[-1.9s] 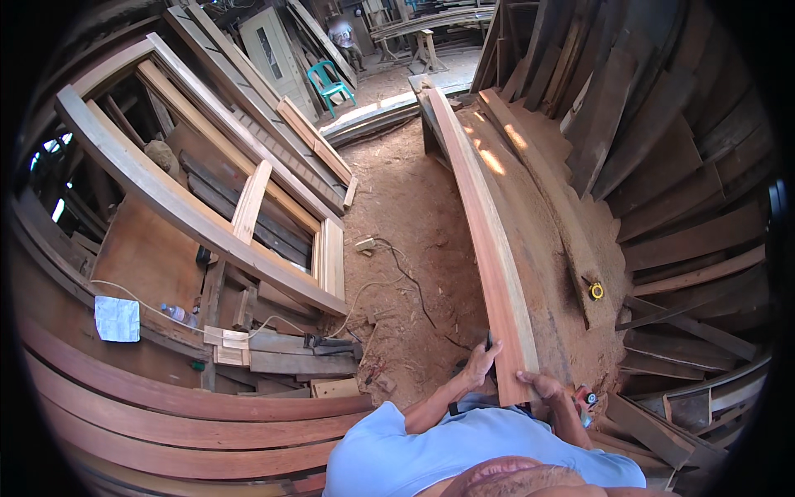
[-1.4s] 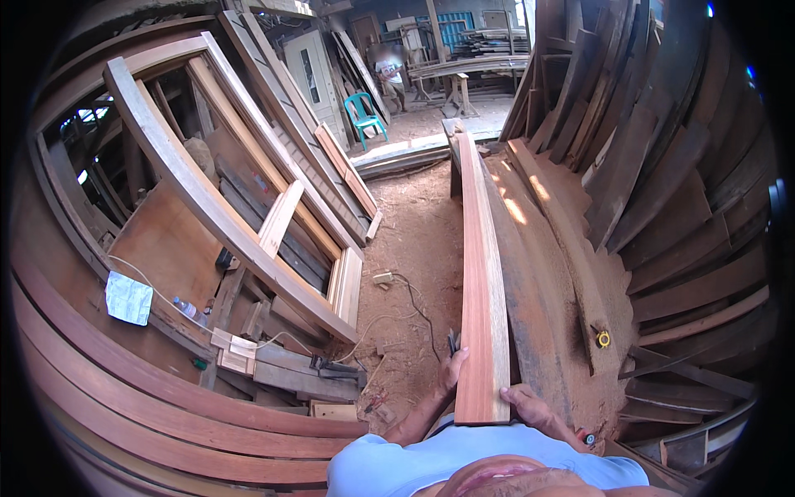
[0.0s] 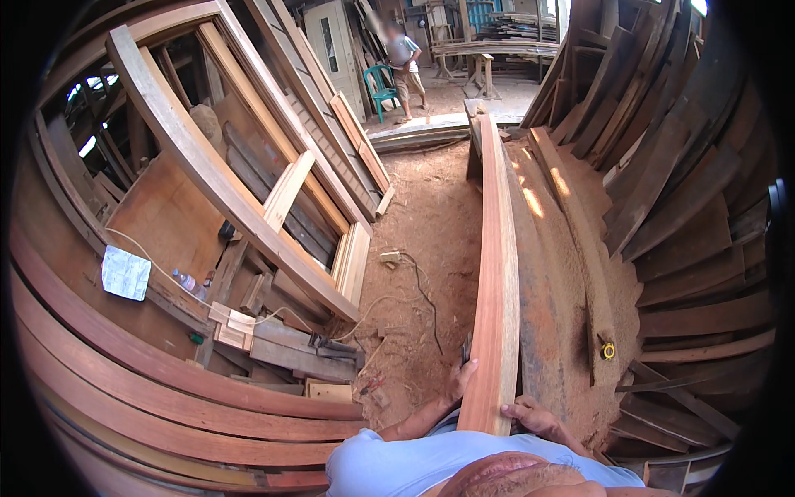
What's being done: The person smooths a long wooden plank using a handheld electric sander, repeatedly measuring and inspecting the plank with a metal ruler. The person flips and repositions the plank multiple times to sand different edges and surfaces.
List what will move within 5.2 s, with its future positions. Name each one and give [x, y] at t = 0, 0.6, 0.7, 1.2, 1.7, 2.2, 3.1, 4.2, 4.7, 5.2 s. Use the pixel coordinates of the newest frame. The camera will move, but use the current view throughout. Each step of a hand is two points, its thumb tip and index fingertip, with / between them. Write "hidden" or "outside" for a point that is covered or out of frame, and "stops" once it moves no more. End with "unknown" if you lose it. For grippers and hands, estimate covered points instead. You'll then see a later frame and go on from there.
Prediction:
long reddish wooden plank: [498, 248] [500, 263] [499, 263] [500, 269] [503, 271] [525, 282] [575, 249] [590, 239] [588, 240] [558, 234]
metal try square with black handle: [466, 350] [466, 352] [466, 351] [466, 353] [464, 357] [555, 325] [445, 284] [414, 215] [420, 196] [507, 152]
left hand: [475, 362]/[485, 355] [478, 362]/[484, 352] [477, 361]/[485, 353] [475, 363]/[483, 359] [475, 366]/[483, 361] [492, 325]/[543, 331] [447, 300]/[445, 298] [403, 267]/[399, 257] [409, 258]/[407, 257] [473, 174]/[473, 173]
right hand: [502, 406]/[500, 420] [505, 409]/[501, 420] [506, 408]/[501, 418] [504, 409]/[499, 421] [501, 408]/[498, 416] [524, 441]/[552, 366] [578, 329]/[648, 271] [590, 326]/[659, 261] [581, 338]/[654, 272] [546, 382]/[629, 326]

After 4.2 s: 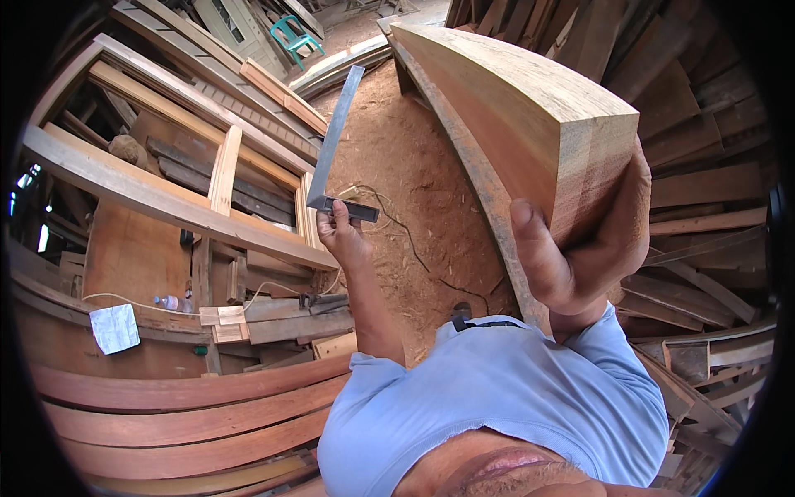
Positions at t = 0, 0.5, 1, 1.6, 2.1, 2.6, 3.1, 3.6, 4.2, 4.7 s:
long reddish wooden plank: [491, 99] [491, 103] [468, 112] [477, 115] [493, 99] [529, 81] [512, 111] [498, 142] [511, 127] [495, 164]
metal try square with black handle: [330, 147] [328, 125] [413, 52] [450, 45] [429, 41] [387, 182] [404, 160] [429, 128] [415, 85] [427, 154]
left hand: [336, 202]/[330, 194] [338, 191]/[336, 191] [383, 84]/[383, 84] [413, 70]/[414, 68] [397, 83]/[397, 83] [391, 164]/[398, 160] [460, 113]/[503, 94] [462, 130]/[481, 120] [442, 95]/[469, 98] [458, 167]/[460, 135]
right hand: [527, 212]/[605, 110] [521, 231]/[604, 126] [503, 290]/[591, 204] [516, 300]/[580, 236] [538, 265]/[620, 191] [568, 201]/[640, 109] [544, 233]/[621, 136] [594, 244]/[579, 162] [588, 226]/[581, 130] [561, 288]/[561, 215]

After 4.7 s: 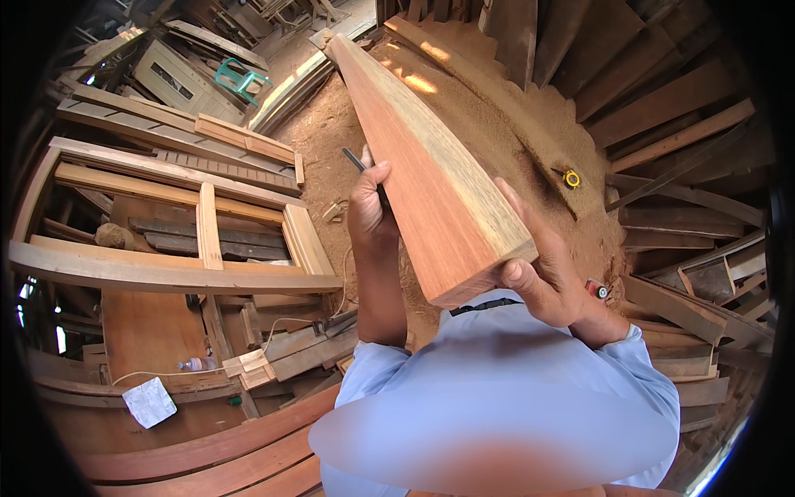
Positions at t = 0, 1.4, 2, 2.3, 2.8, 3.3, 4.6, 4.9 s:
long reddish wooden plank: [416, 155] [407, 170] [412, 163] [404, 147] [415, 182] [417, 182] [413, 160] [407, 151]
metal try square with black handle: [358, 164] [406, 255] [382, 195] [398, 174] [367, 162] [368, 162] [427, 262] [427, 266]
yellow tape measure: [571, 179] [573, 185] [487, 150] [420, 153] [468, 112] [468, 112] [572, 176] [572, 176]
left hand: [388, 168]/[388, 134] [420, 255]/[413, 241] [398, 184]/[399, 184] [415, 167]/[414, 168] [382, 153]/[380, 156] [383, 153]/[382, 155] [430, 262]/[442, 255] [437, 259]/[446, 251]
right hand: [508, 268]/[498, 186] [567, 196]/[576, 173] [489, 143]/[481, 142] [425, 171]/[409, 142] [468, 126]/[456, 114] [470, 127]/[459, 113] [516, 232]/[507, 241] [468, 253]/[465, 261]

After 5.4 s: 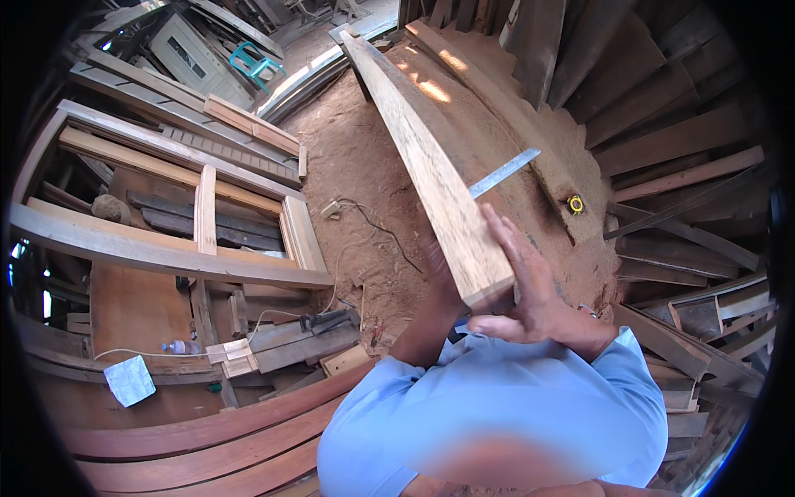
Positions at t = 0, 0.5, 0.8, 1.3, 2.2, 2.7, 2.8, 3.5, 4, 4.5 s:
long reddish wooden plank: [422, 162] [439, 78] [436, 83] [365, 121] [425, 108] [449, 81] [449, 78] [431, 109] [443, 117] [448, 118]
metal try square with black handle: [491, 180] [394, 133] [391, 134] [459, 107] [377, 152] [418, 140] [414, 155] [397, 36] [399, 32] [400, 30]
left hand: [425, 228]/[469, 204] [391, 104]/[444, 73] [388, 108]/[439, 75] [383, 159]/[425, 134] [379, 138]/[424, 111] [416, 141]/[434, 146] [396, 168]/[393, 170] [361, 67]/[362, 67] [368, 62]/[368, 60] [367, 60]/[368, 60]
right hand: [478, 306]/[497, 212] [438, 186]/[488, 47] [431, 201]/[487, 46] [375, 236]/[431, 80] [406, 243]/[463, 70] [447, 167]/[516, 26] [455, 165]/[525, 29] [461, 290]/[524, 126] [474, 277]/[542, 111] [483, 274]/[548, 106]

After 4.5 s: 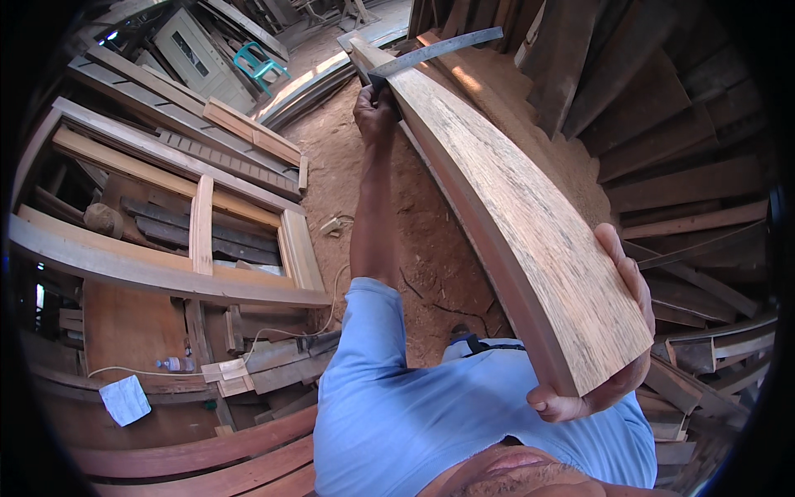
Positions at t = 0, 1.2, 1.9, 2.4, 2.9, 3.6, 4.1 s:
long reddish wooden plank: [491, 193] [473, 187] [466, 208] [466, 216] stops
metal try square with black handle: [425, 53] [448, 237] [479, 297] [501, 311] [501, 354] [424, 353] [433, 354]
red handheld electric sander: hidden hidden [575, 375] [570, 381] [577, 365] [526, 316] [492, 243]
left hand: [386, 86]/[386, 85] [471, 230]/[474, 203] [497, 293]/[486, 285] [515, 316]/[502, 315] [510, 369]/[496, 342] [453, 371]/[447, 370] [444, 359]/[440, 361]
right hand: [526, 417]/[633, 253] [535, 363]/[591, 296] [529, 351]/[545, 333] [577, 393]/[595, 388] [580, 362]/[583, 364] [532, 309]/[528, 318] [491, 244]/[496, 255]

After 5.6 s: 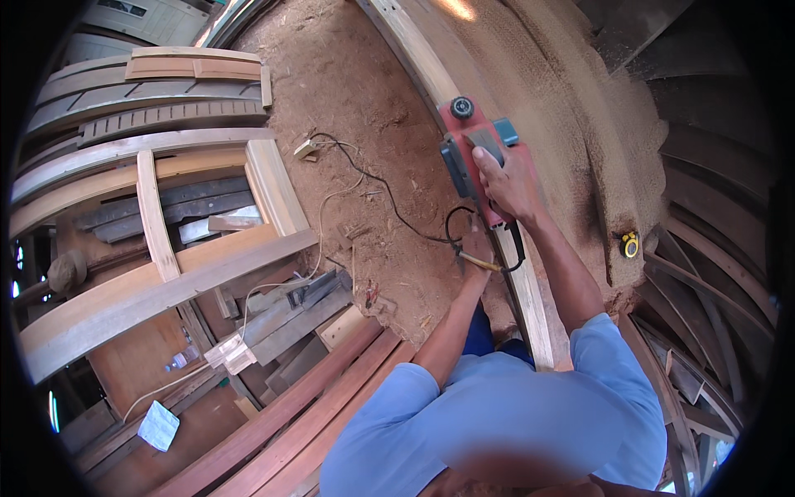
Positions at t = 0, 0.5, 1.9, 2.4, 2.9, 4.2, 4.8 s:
long reddish wooden plank: [441, 93] [464, 124] [504, 205] [518, 238] [558, 312] stops
metal try square with black handle: [458, 255] [477, 206] [453, 252] [527, 285] [600, 318] [592, 323] [580, 303]
red handheld electric sander: [477, 155] [409, 32] [565, 236] [587, 381] [573, 401] stops
left hand: [476, 227]/[480, 227] [496, 209]/[478, 199] [455, 257]/[452, 246] [510, 284]/[492, 259] [572, 370]/[588, 358] [574, 378]/[577, 371] [567, 334]/[568, 317]
right hand: [478, 154]/[485, 170] outside/[402, 21] [587, 232]/[568, 233] [587, 383]/[584, 375] [564, 409]/[567, 401] [563, 417]/[566, 407] [564, 410]/[568, 404]

